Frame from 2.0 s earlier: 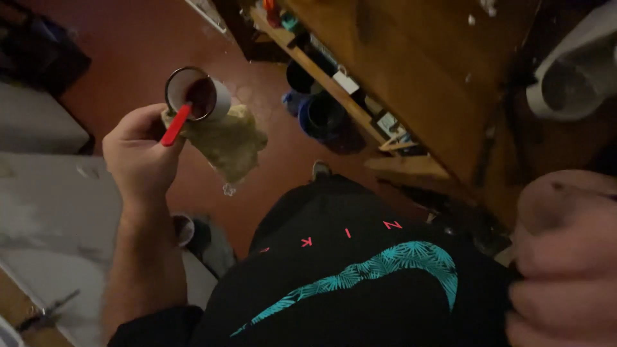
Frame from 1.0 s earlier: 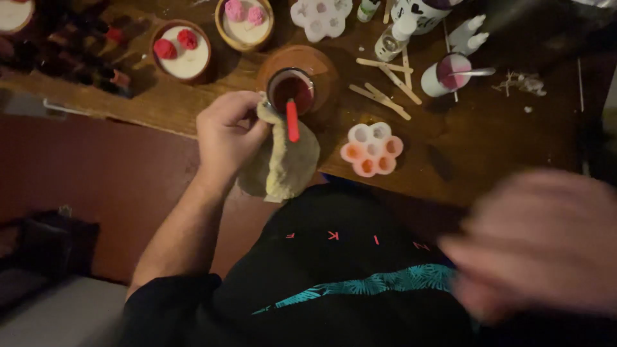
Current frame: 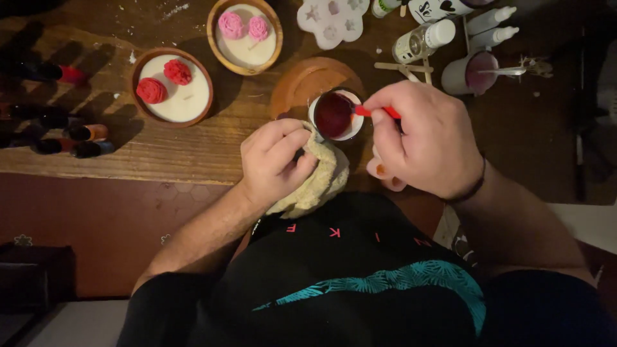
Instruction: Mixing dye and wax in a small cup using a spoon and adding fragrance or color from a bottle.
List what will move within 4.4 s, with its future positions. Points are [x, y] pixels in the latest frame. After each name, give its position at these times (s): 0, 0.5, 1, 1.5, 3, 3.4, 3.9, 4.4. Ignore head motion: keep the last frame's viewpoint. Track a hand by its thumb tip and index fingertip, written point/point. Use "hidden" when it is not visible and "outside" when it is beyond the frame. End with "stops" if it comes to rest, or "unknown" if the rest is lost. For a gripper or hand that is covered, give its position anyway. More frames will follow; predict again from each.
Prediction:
red-handled spoon: [366, 112] [348, 121] [362, 112] [352, 123] [390, 123] [357, 125] [359, 116] [361, 122]
yellow cloth: [314, 177] [313, 177] [311, 180] [310, 187] [319, 201] [319, 206] [319, 209] [327, 210]
left hand: [310, 143]/[309, 137] [311, 148]/[309, 136] [312, 149]/[310, 134] [309, 149]/[307, 137] [315, 153]/[310, 139] [315, 155]/[312, 139] [315, 154]/[310, 142] [310, 159]/[302, 146]
right hand: [380, 111]/[371, 105] [361, 121]/[351, 115] [380, 113]/[368, 110] [366, 123]/[355, 120] [418, 136]/[412, 127] [377, 132]/[364, 130] [378, 120]/[368, 114] [395, 166]/[418, 125]

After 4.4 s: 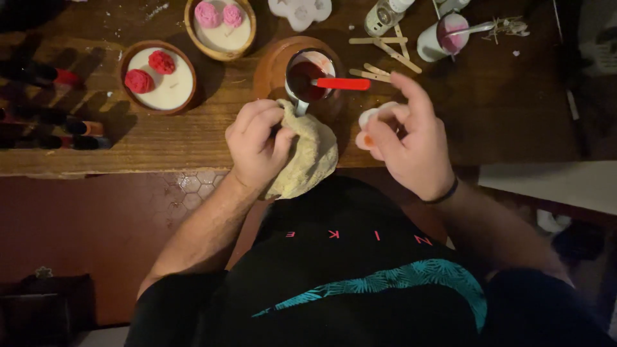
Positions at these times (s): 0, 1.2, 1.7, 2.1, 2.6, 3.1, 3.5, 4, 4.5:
yellow cloth: [305, 154] [487, 139] [511, 104] stops
small clear bottle: [382, 17] [390, 20] [449, 97] [444, 123] [438, 155] [431, 187] [368, 194] [271, 126] [260, 103]
white bottle cap: [402, 2] hidden [492, 80] [500, 110] [511, 153] [524, 206] [406, 42] [368, 18] [373, 19]
left hand: [292, 124]/[284, 116] [405, 37]/outside [485, 103]/[493, 71] [495, 159]/[491, 153] [511, 201]/[498, 181] [464, 196]/[465, 185] [416, 216]/[389, 173] [302, 137]/[286, 103] [287, 116]/[269, 73]
right hand: [375, 122]/[390, 80] [504, 110]/[538, 70] [561, 144]/[562, 106] [488, 144]/[511, 143] [513, 233]/[524, 195] [539, 213]/[516, 218] [406, 50]/[409, 31] [382, 28]/outside [345, 84]/[346, 66]

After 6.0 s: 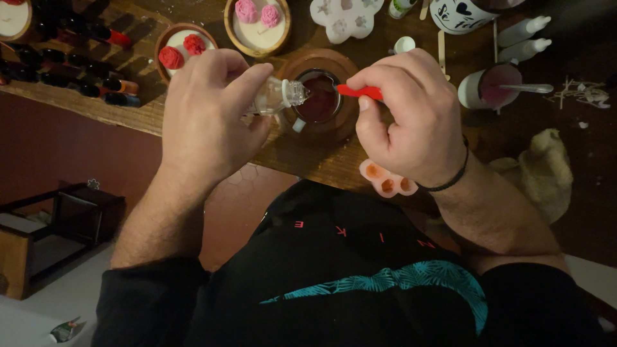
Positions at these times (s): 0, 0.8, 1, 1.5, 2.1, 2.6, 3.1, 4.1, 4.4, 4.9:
red-handled spoon: [353, 92] [348, 87] [338, 91] [343, 98] [340, 92] [346, 97] stops
small clear bottle: [273, 97] [273, 98] [266, 100] [250, 131] [271, 182] [305, 199] [348, 187] [424, 208] [489, 214] [526, 146]
white bottle cap: [405, 45] [405, 45] [405, 45] [405, 45] [405, 45] [399, 53] [391, 180] [453, 215] [510, 212] hidden
left hand: [260, 112]/[263, 63] [267, 120]/[267, 66] [281, 123]/[269, 73] [275, 157]/[247, 113] [285, 205]/[273, 166] [318, 225]/[313, 183] [362, 209]/[354, 172] [432, 220]/[449, 195] [472, 230]/[496, 192] [526, 254]/[564, 213]
right hand: [370, 92]/[354, 85] [369, 89]/[348, 81] [354, 91]/[337, 83] [360, 97]/[340, 94] [356, 96]/[339, 81] [406, 62]/[414, 61] [384, 190]/[376, 171] [436, 214]/[475, 218] [504, 211]/[545, 227] unknown

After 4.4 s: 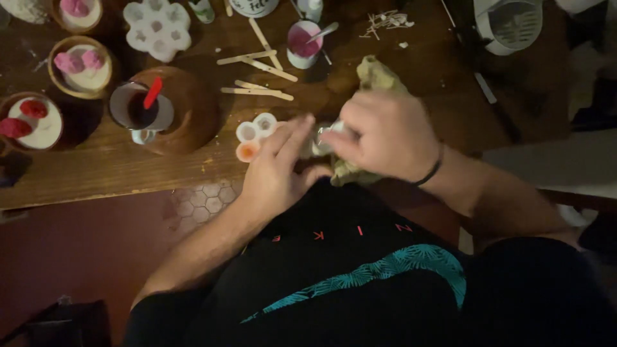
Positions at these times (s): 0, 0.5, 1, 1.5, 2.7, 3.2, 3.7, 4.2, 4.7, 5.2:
red-handled spoon: [152, 93] [152, 93] [152, 93] [152, 93] [152, 93] [144, 97] [139, 97] [137, 93] [132, 104] [136, 90]
yellow cloth: [376, 106] [376, 106] [396, 126] [366, 239] [87, 150] outside stops
small clear bottle: [322, 140] [342, 76] [357, 25] stops
white bottle cap: [338, 131] hidden hidden hidden [347, 9] stops
left hand: [330, 163]/[314, 119] [399, 166]/[401, 118] [398, 174]/[401, 157] [344, 258]/[344, 220] [114, 158]/[83, 129] [153, 153]/[126, 141] [138, 143]/[124, 139] [136, 141]/[125, 135] [132, 139]/[123, 134] [131, 139]/[123, 133]

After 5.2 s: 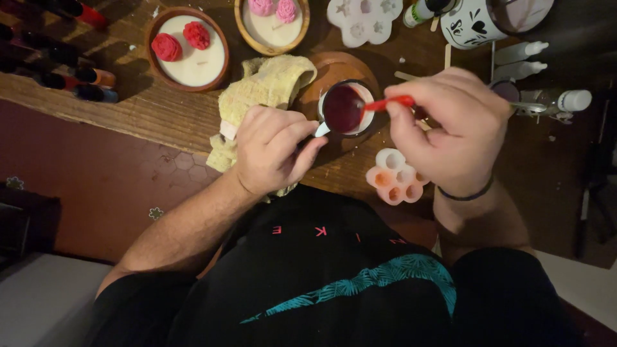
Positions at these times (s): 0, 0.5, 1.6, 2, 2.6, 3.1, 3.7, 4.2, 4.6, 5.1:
red-handled spoon: [380, 104] [366, 108] [374, 114] [376, 101] [377, 102] [371, 117] [370, 116] [363, 110] [368, 116] [365, 108]
left hand: [323, 140]/[315, 127] [323, 139]/[316, 125] [322, 138]/[314, 125] [321, 143]/[307, 127] [284, 124]/[281, 111] [274, 107]/[273, 97] stops
right hand: [393, 94]/[388, 94] [381, 97]/[374, 98] [387, 99]/[376, 103] [388, 94]/[381, 95] [391, 96]/[383, 96] [387, 103]/[376, 104] [384, 102]/[373, 103] [382, 97]/[371, 98] [386, 101]/[372, 101] [385, 96]/[373, 95]

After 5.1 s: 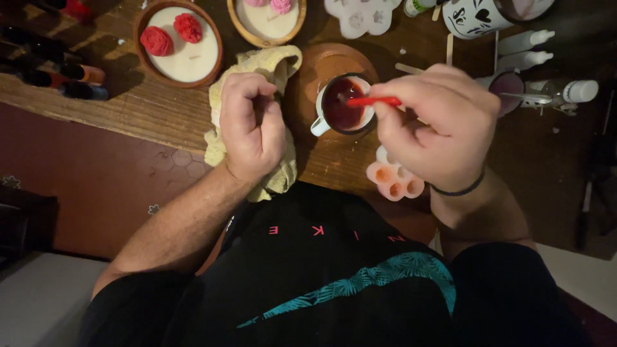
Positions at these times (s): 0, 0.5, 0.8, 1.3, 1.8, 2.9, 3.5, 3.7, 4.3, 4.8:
red-handled spoon: [366, 101] [380, 93] [380, 92] [374, 105] [368, 99] [381, 95] [382, 94] [370, 110] [370, 97] [378, 120]
left hand: [268, 101]/[270, 91] [267, 102]/[270, 92] [267, 102]/[271, 92] [268, 102]/[271, 91] [268, 102]/[271, 91] [268, 104]/[270, 90] [268, 103]/[271, 90] [268, 104]/[271, 91] [269, 104]/[275, 93] [274, 113]/[276, 91]
right hand: [387, 89]/[374, 88] [387, 86]/[385, 86] [391, 87]/[385, 84] [391, 91]/[378, 91] [386, 90]/[378, 87] [395, 86]/[385, 85] [394, 88]/[384, 86] [386, 95]/[374, 94] [381, 88]/[389, 83] [413, 140]/[424, 115]

